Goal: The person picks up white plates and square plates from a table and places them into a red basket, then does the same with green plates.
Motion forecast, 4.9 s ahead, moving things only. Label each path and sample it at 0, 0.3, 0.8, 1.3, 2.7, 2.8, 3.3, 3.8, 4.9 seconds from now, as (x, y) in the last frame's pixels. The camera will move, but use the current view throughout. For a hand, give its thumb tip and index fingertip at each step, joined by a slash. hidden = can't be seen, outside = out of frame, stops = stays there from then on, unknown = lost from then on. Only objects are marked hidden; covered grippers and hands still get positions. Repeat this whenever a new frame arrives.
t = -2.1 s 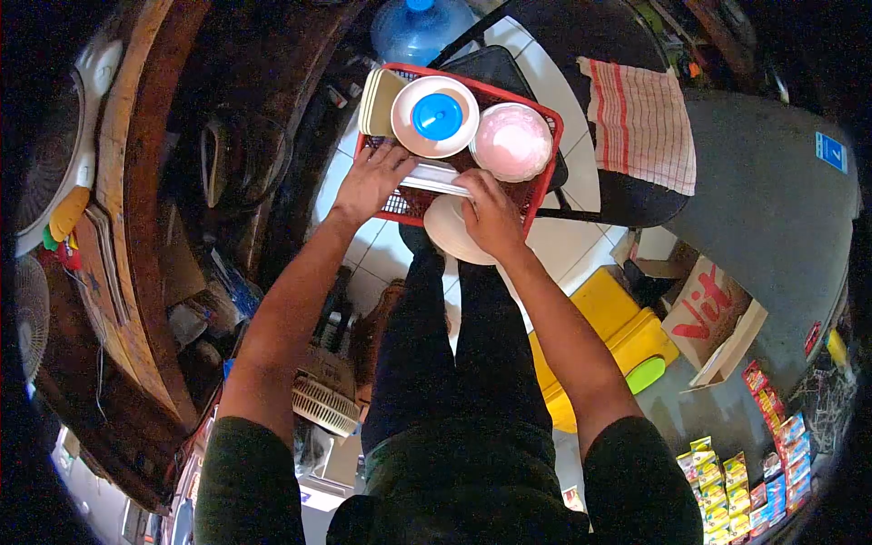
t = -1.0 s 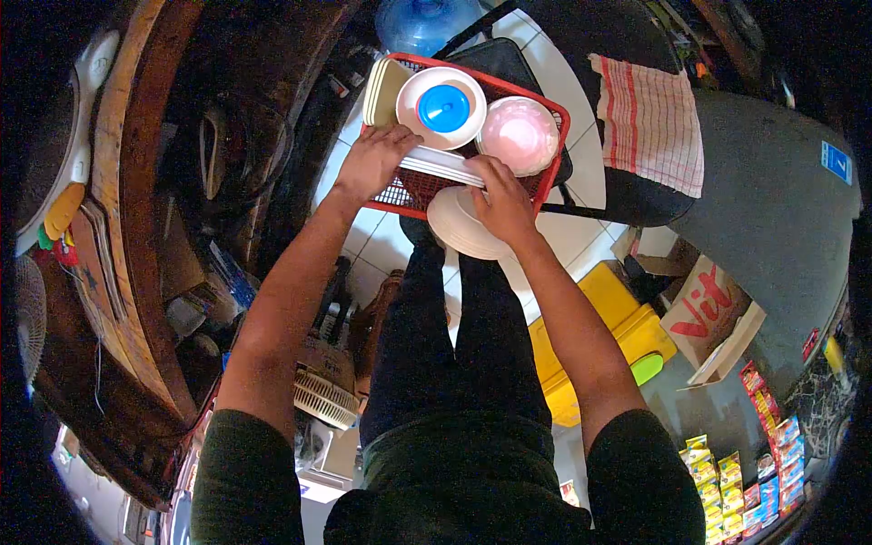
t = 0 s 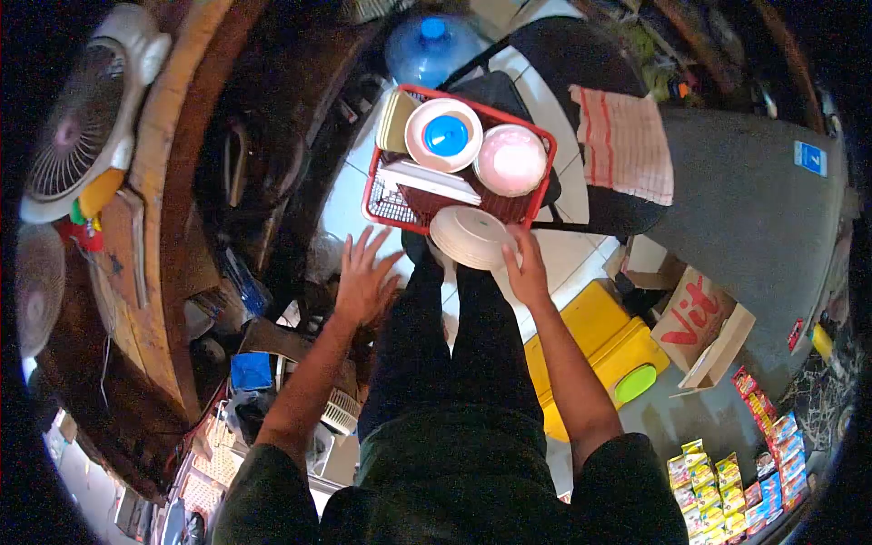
left hand: (395, 276)/(400, 252) (381, 328)/(380, 304) (344, 345)/(338, 322) (415, 403)/(429, 372) (681, 475)/(682, 465) (683, 469)/(684, 459) (724, 422)/(722, 415) (680, 432)/(680, 428) (635, 390)/(636, 387)
right hand: (503, 249)/(511, 228) (507, 278)/(508, 257) (561, 375)/(553, 341) (608, 465)/(591, 425) (647, 485)/(646, 472) (646, 482)/(644, 470) (666, 458)/(664, 446) (630, 450)/(626, 437) (607, 386)/(606, 382)

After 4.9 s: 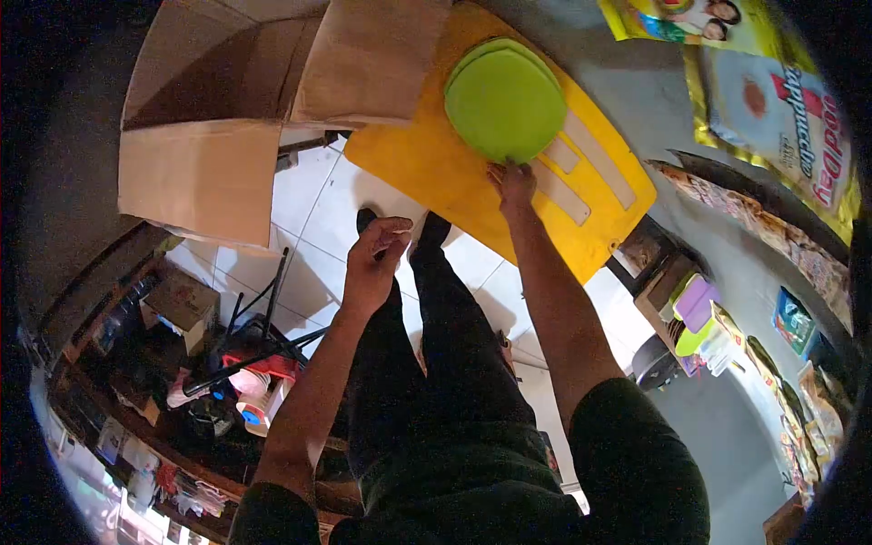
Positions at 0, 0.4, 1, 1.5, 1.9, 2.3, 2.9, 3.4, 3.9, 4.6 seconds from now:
green plate: (505, 105) (442, 176) (390, 221) (370, 244) (307, 352) (205, 441) (145, 471) (180, 502) (228, 540) outside
green plate: hidden (506, 94) (505, 94) (511, 173) (502, 276) (526, 462) outside (647, 509) (278, 510) (241, 516)
left hand: (406, 238)/(405, 225) (410, 206)/(401, 200) (369, 250)/(363, 244) (348, 274)/(343, 267) (278, 369)/(275, 351) (176, 455)/(182, 437) (146, 504)/(140, 471) (188, 530)/(177, 495) outside/(233, 527) outside/(300, 538)
right hand: (512, 157)/(506, 157) (485, 224)/(482, 212) (515, 143)/(516, 146) (523, 212)/(533, 198) (532, 308)/(544, 270) (567, 444)/(580, 419) outside/(607, 528) (712, 464)/(728, 427) outside/(383, 514) outside/(247, 532)

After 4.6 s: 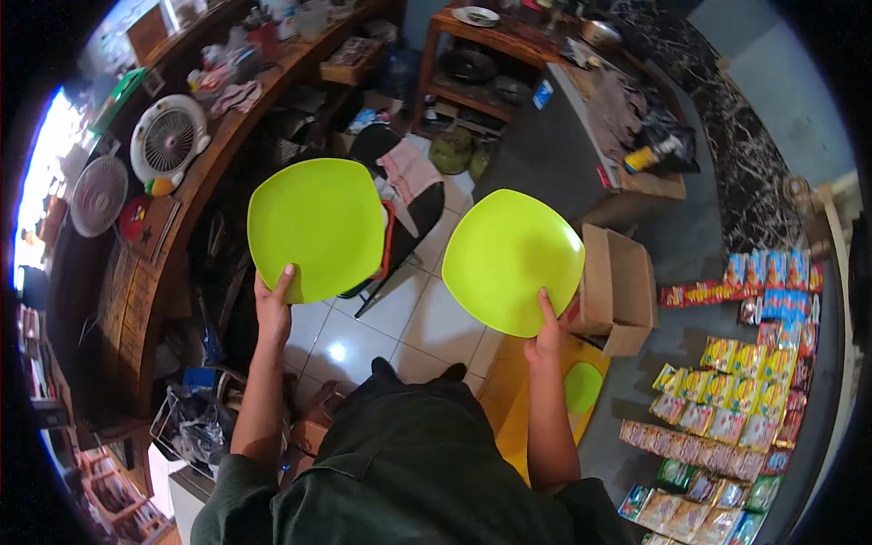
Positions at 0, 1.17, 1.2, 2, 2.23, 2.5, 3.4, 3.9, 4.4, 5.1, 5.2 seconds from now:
green plate: (316, 229) (308, 236) (309, 238) (309, 257) (308, 259) (312, 261) (322, 258) stops
green plate: (512, 262) (395, 210) (393, 212) (331, 248) (330, 250) stops
left hand: (288, 266)/(282, 251) (280, 241)/(296, 226) (281, 242)/(297, 227) (294, 262)/(304, 251) (297, 265)/(304, 254) (298, 265)/(300, 253) (299, 258)/(309, 245) (302, 253)/(317, 240) stops
right hand: (542, 289)/(543, 280) (412, 202)/(411, 198) (408, 204)/(407, 200) (343, 245)/(332, 235) (340, 248)/(330, 237) (338, 252)/(327, 240) (363, 261)/(370, 259) (365, 266)/(369, 281) (365, 258)/(377, 265) (360, 258)/(360, 269) (360, 261)/(361, 271)

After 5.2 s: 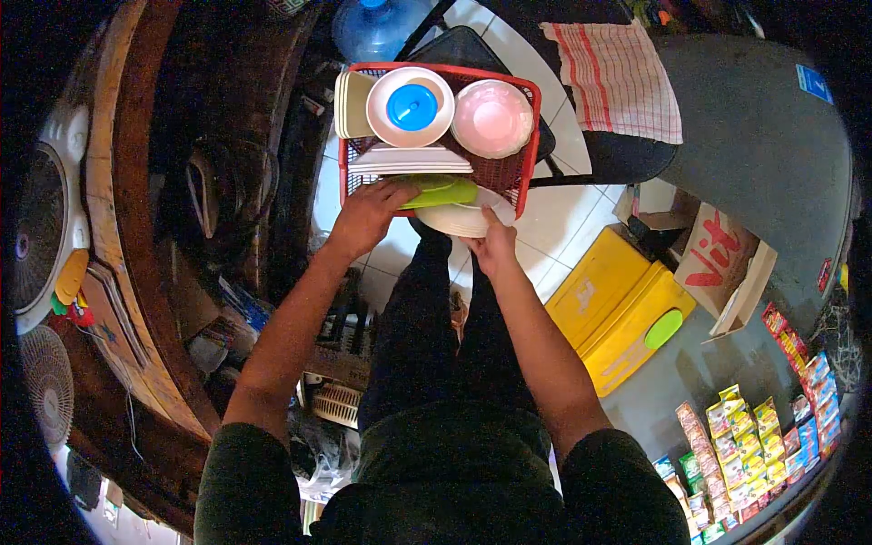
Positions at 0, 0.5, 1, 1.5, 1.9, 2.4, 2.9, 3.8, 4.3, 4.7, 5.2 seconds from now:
stack of white round plates: (465, 214) (472, 214) (472, 219) (481, 218) (481, 226) (480, 217) stops
green plate: (422, 191) (431, 194) (449, 194) (469, 196) (468, 201) (470, 201) (471, 202) (471, 202) hidden hidden hidden
green plate: (435, 191) (439, 196) (455, 195) (473, 197) (472, 202) (474, 204) (473, 207) (473, 207) hidden hidden hidden
left hand: (388, 206)/(412, 188) (399, 210)/(427, 194) (422, 211)/(450, 193) (454, 218)/(477, 197) (464, 234)/(477, 205) (464, 243)/(472, 201) (431, 235)/(430, 204) (396, 264)/(420, 239) (722, 410)/(719, 381) (723, 409)/(719, 397) (729, 389)/(720, 381)
right hand: (486, 204)/(480, 209) (496, 203)/(487, 205) (507, 204)/(490, 202) (532, 208)/(507, 204) (537, 209)/(510, 208) (540, 211)/(522, 215) (552, 225)/(555, 214) (661, 374)/(656, 354) (699, 423)/(701, 410) (681, 429)/(680, 418) (675, 412)/(671, 400)

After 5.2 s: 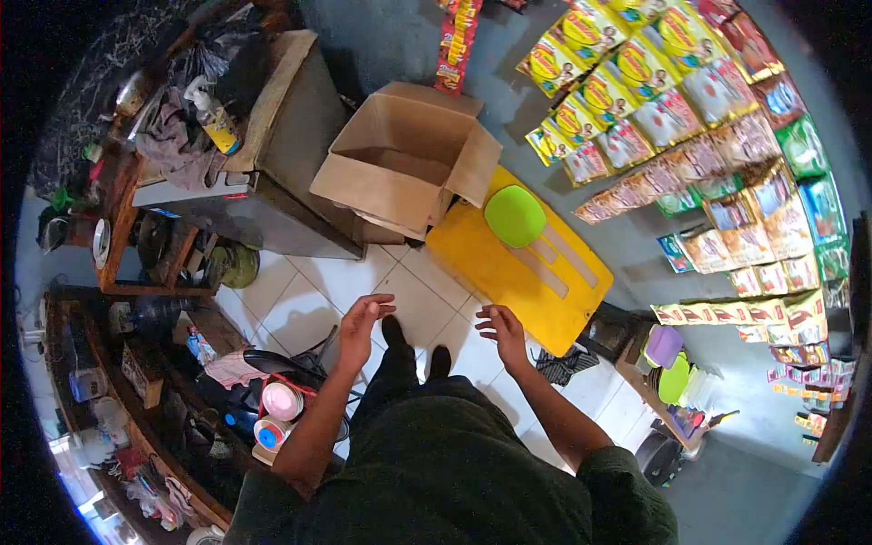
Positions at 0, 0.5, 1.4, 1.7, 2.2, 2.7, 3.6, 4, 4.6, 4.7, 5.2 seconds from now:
green plate: (515, 217) (515, 217) (514, 226) (497, 252) (463, 270) (449, 283) (316, 460) (322, 496) outside outside outside
green plate: hidden hidden hidden (514, 212) (512, 219) (519, 241) (378, 328) (318, 347) (280, 389) (279, 410) (276, 458)
left hand: (374, 302)/(388, 298) (414, 268)/(419, 270) (479, 276)/(476, 274) (473, 266)/(467, 266) (442, 288)/(436, 282) (431, 305)/(423, 299) (320, 486)/(318, 476) (345, 520)/(345, 509) outside outside outside
right hand: (492, 308)/(483, 309) (496, 278)/(486, 281) (518, 260)/(517, 262) (514, 294)/(513, 293) (519, 251)/(519, 251) (530, 271)/(532, 269) (401, 323)/(402, 304) (332, 340)/(326, 319) (287, 383)/(277, 372) (282, 406)/(271, 394) (276, 462)/(270, 450)

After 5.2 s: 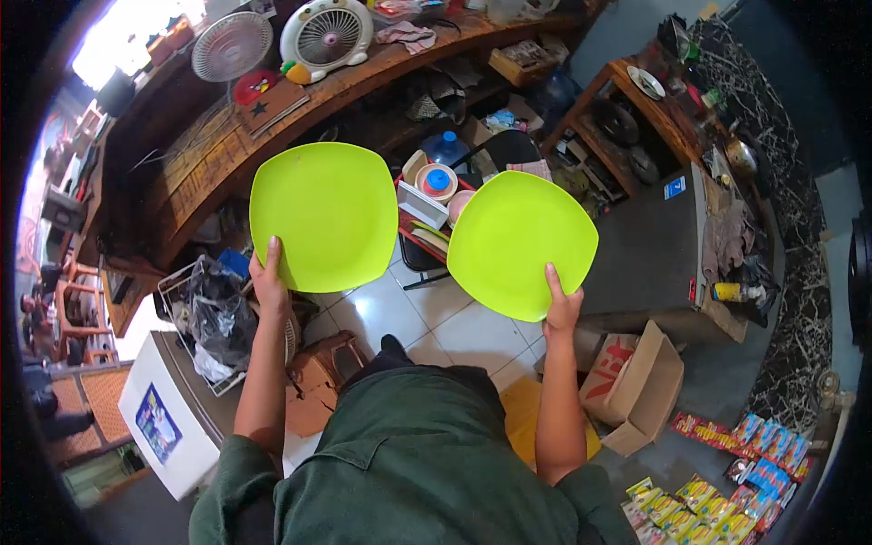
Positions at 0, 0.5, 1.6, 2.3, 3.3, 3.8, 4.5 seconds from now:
green plate: (324, 217) (380, 182) (448, 226) (442, 229) (440, 229) stops
green plate: (522, 245) (536, 239) (486, 221) (474, 219) (457, 210) (445, 210) (445, 209)
left hand: (271, 239)/(278, 232) (334, 189)/(337, 188) (430, 226)/(449, 224) (430, 232)/(443, 227) (424, 218)/(434, 212) (421, 225)/(430, 213) (413, 230)/(426, 219)
right hand: (551, 266)/(552, 257) (560, 252)/(560, 252) (504, 237)/(501, 225) (492, 236)/(485, 220) (472, 233)/(465, 219) (450, 236)/(445, 222) (437, 243)/(441, 229)

